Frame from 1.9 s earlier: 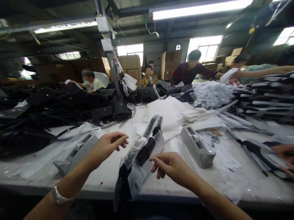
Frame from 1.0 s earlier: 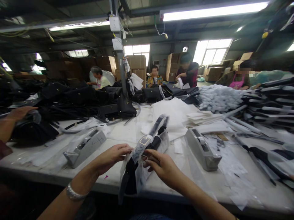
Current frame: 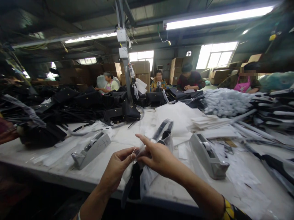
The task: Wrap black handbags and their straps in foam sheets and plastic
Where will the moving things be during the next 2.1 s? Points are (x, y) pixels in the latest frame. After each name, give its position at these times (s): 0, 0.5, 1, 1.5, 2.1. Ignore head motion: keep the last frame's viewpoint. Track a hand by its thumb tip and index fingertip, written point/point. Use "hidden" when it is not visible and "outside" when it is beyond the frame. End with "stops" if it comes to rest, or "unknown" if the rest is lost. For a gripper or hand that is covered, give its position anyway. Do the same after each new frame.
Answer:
black handbag with foam wrap and plastic-covered strap: (144, 164) (147, 163) (150, 164) (149, 161) (154, 161)
left hand: (137, 154)/(140, 148) (140, 154)/(138, 146) (135, 166)/(135, 155) (116, 200)/(111, 190) (134, 162)/(128, 156)
right hand: (141, 159)/(137, 135) (138, 157)/(132, 135) (148, 155)/(134, 151) (144, 148)/(133, 147) (140, 149)/(133, 147)

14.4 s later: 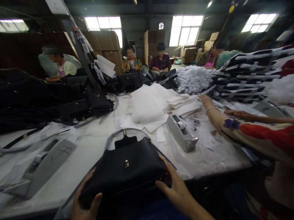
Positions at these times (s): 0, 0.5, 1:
black handbag with gold clasp: (124, 169) (133, 158) (134, 160)
left hand: (101, 187)/(92, 174) (127, 183)/(134, 161) (132, 186)/(141, 172)
right hand: (157, 179)/(160, 156) (150, 177)/(140, 153) (150, 176)/(142, 163)

